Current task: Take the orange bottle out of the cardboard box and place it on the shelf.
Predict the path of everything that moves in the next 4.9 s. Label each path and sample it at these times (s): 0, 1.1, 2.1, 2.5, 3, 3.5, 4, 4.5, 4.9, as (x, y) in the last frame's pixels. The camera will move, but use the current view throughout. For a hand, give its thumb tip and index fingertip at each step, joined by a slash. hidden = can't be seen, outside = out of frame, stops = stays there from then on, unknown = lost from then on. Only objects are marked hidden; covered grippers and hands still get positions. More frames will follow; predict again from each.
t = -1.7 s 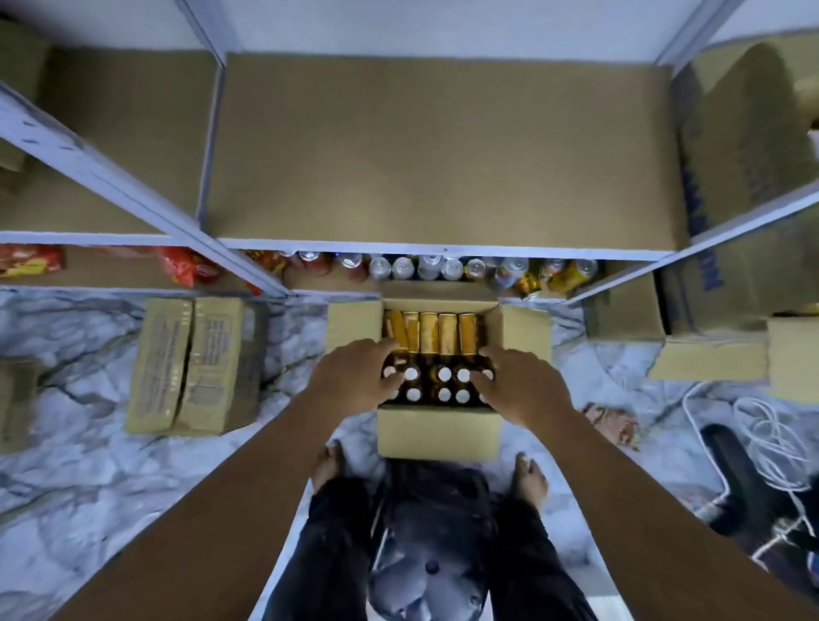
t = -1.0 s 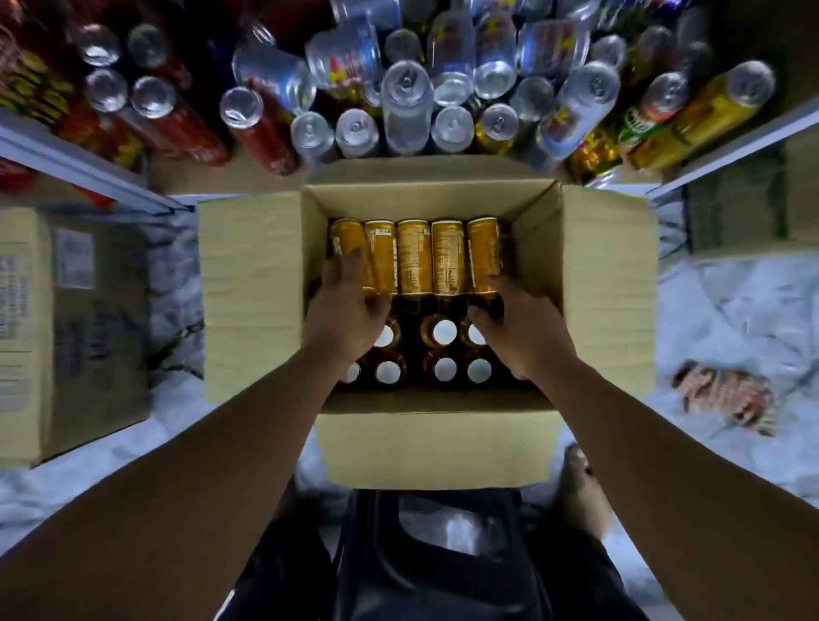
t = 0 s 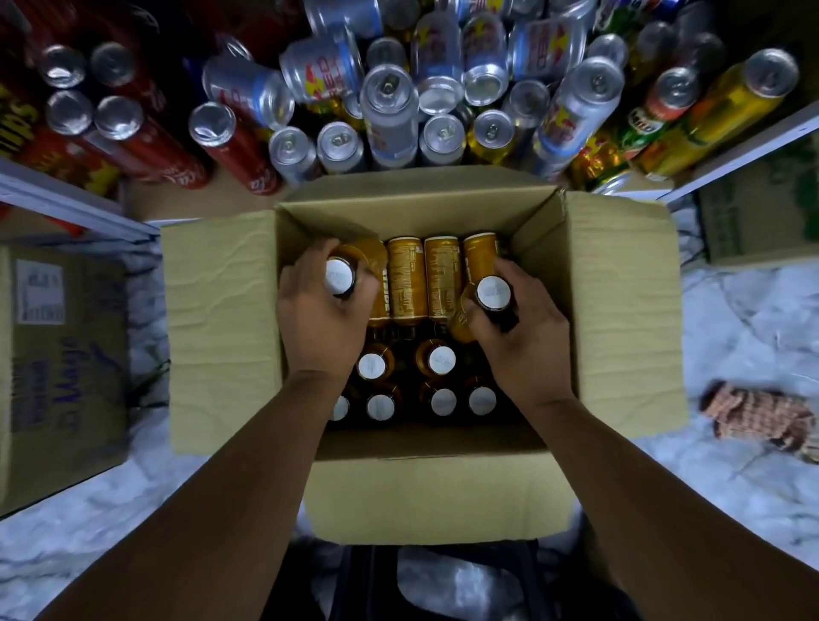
orange Oatside bottle: (348, 271) (277, 72) hidden hidden hidden hidden hidden hidden hidden
left hand: (364, 268)/(337, 246) (367, 64)/(310, 13) unknown
right hand: (473, 305)/(497, 265) (490, 129)/(583, 45) unknown

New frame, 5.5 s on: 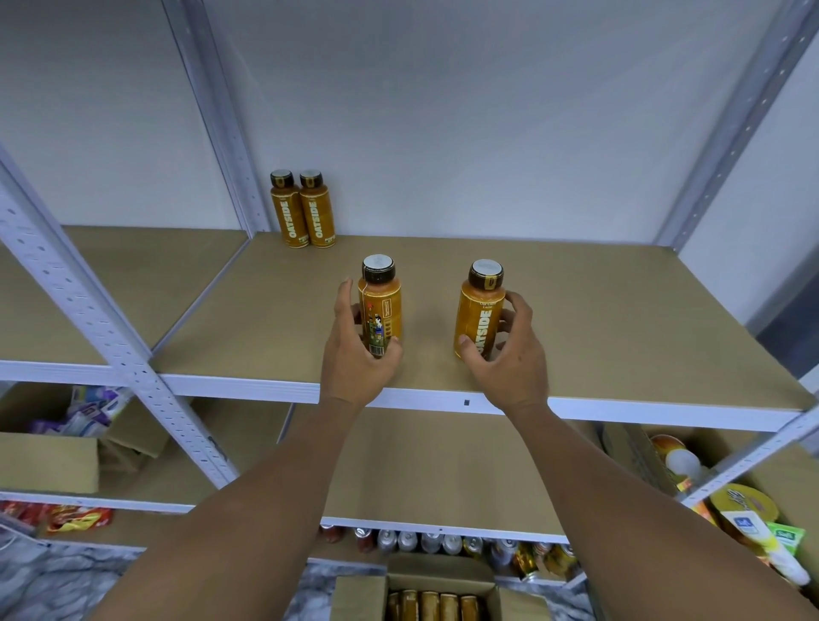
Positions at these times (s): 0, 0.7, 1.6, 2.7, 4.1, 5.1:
orange Oatside bottle: (380, 305) (380, 304) (382, 302) (412, 313) (417, 317) (381, 228)
orange Oatside bottle: (480, 310) (481, 309) (479, 311) (455, 314) (460, 317) (409, 227)
left hand: (397, 339)/(345, 280) (403, 330)/(338, 276) (397, 331)/(344, 281) (422, 348)/(378, 283) (421, 321)/(407, 253) (387, 233)/(378, 184)
right hand: (460, 336)/(505, 293) (459, 336)/(504, 294) (463, 336)/(505, 294) (440, 347)/(480, 297) (443, 315)/(462, 257) (404, 227)/(418, 188)

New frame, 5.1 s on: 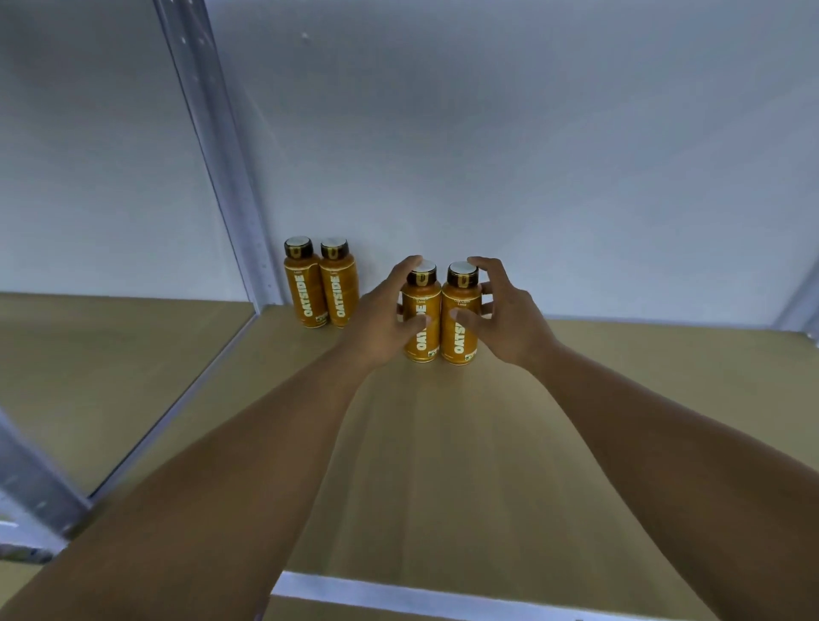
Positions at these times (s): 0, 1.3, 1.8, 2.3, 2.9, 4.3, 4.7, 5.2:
orange Oatside bottle: (422, 312) (427, 289) stops
orange Oatside bottle: (461, 312) (461, 290) stops
left hand: (429, 317)/(418, 255) (432, 293)/(423, 237) (435, 291)/(425, 236) (436, 292)/(425, 236) (444, 371)/(426, 350) outside outside outside
right hand: (453, 309)/(471, 259) (456, 287)/(473, 240) (459, 285)/(473, 239) (457, 287)/(474, 238) (493, 371)/(504, 354) outside outside outside

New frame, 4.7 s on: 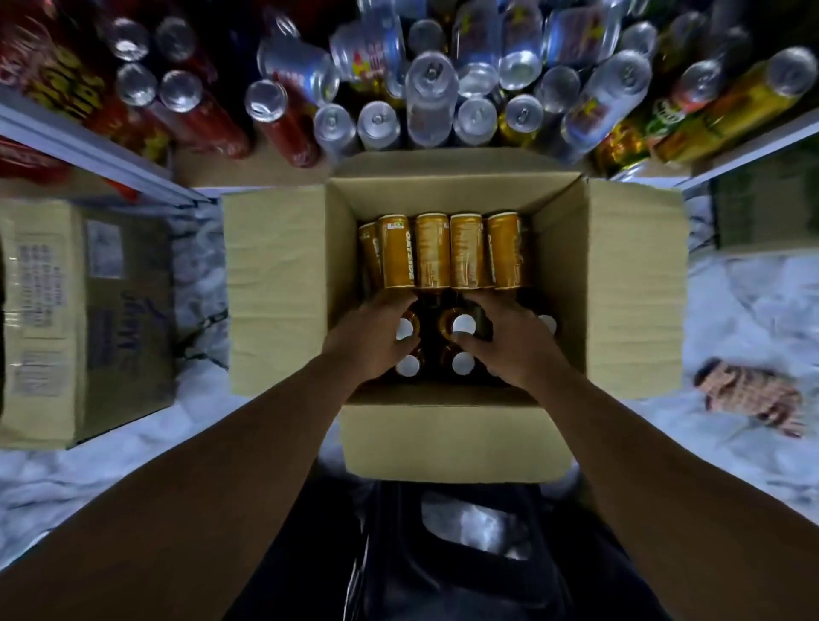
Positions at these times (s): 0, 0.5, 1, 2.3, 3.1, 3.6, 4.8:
orange Oatside bottle: (404, 328) (408, 321) (405, 248) hidden hidden hidden hidden
orange Oatside bottle: (459, 324) (465, 317) (489, 246) hidden hidden hidden hidden
left hand: (420, 334)/(420, 291) (418, 333)/(410, 278) (425, 252)/(400, 224) unknown
right hand: (454, 331)/(461, 289) (455, 328)/(462, 297) (471, 254)/(492, 221) unknown

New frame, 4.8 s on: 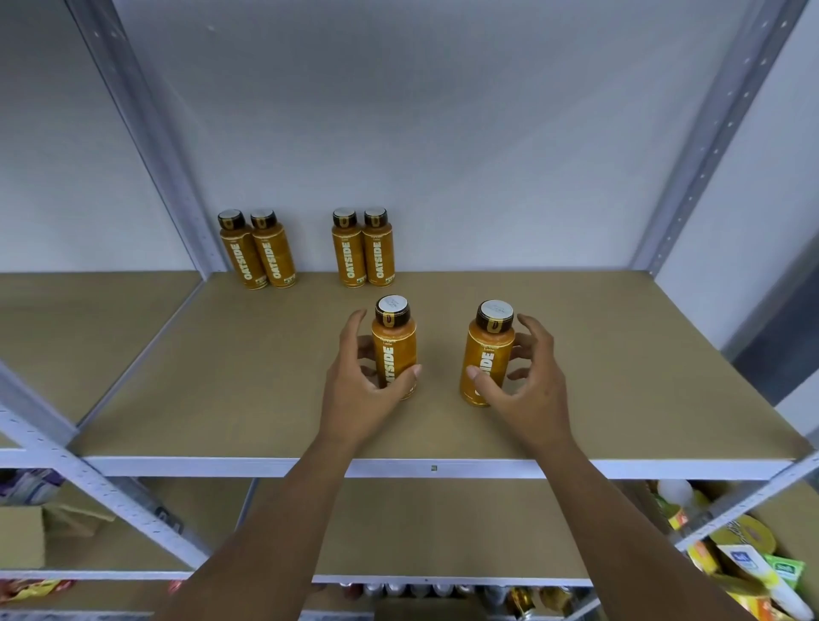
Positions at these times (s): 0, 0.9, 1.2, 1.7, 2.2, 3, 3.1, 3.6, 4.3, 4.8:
orange Oatside bottle: (394, 346) (415, 352) (420, 356) (421, 356) (422, 357) (458, 286) (460, 278) (464, 259) (466, 251) (466, 251)
orange Oatside bottle: (488, 353) (475, 356) (468, 358) (468, 358) (468, 358) (492, 287) (492, 278) (495, 258) (496, 249) (496, 250)
left hand: (418, 366)/(359, 307) (426, 381)/(380, 316) (435, 387)/(393, 317) (435, 370)/(412, 289) (428, 363)/(418, 294) (464, 288)/(455, 234) (466, 281)/(458, 229) (470, 262)/(463, 214) (472, 254)/(461, 209) (473, 253)/(462, 208)
right hand: (473, 370)/(521, 316) (463, 377)/(500, 323) (456, 383)/(490, 324) (463, 368)/(497, 293) (462, 364)/(480, 305) (489, 289)/(504, 244) (491, 281)/(505, 237) (494, 259)/(506, 218) (496, 250)/(507, 210) (496, 251)/(507, 210)

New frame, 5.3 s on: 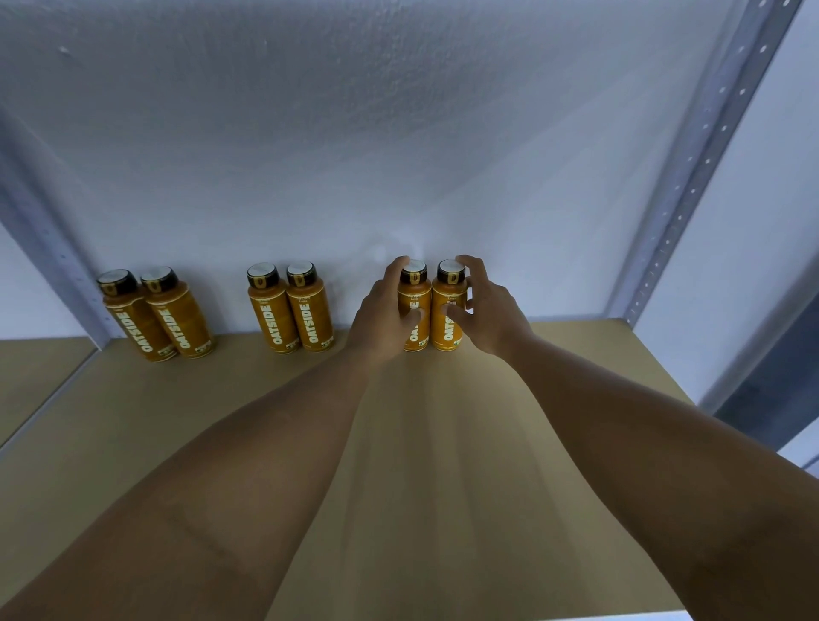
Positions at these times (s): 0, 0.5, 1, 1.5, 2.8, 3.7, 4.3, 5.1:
left hand: (421, 310)/(404, 258) (421, 310)/(403, 257) (420, 309)/(403, 257) (417, 343)/(371, 294) outside outside outside outside
right hand: (446, 307)/(459, 260) (448, 305)/(460, 259) (445, 306)/(458, 258) (446, 340)/(480, 287) outside outside outside outside

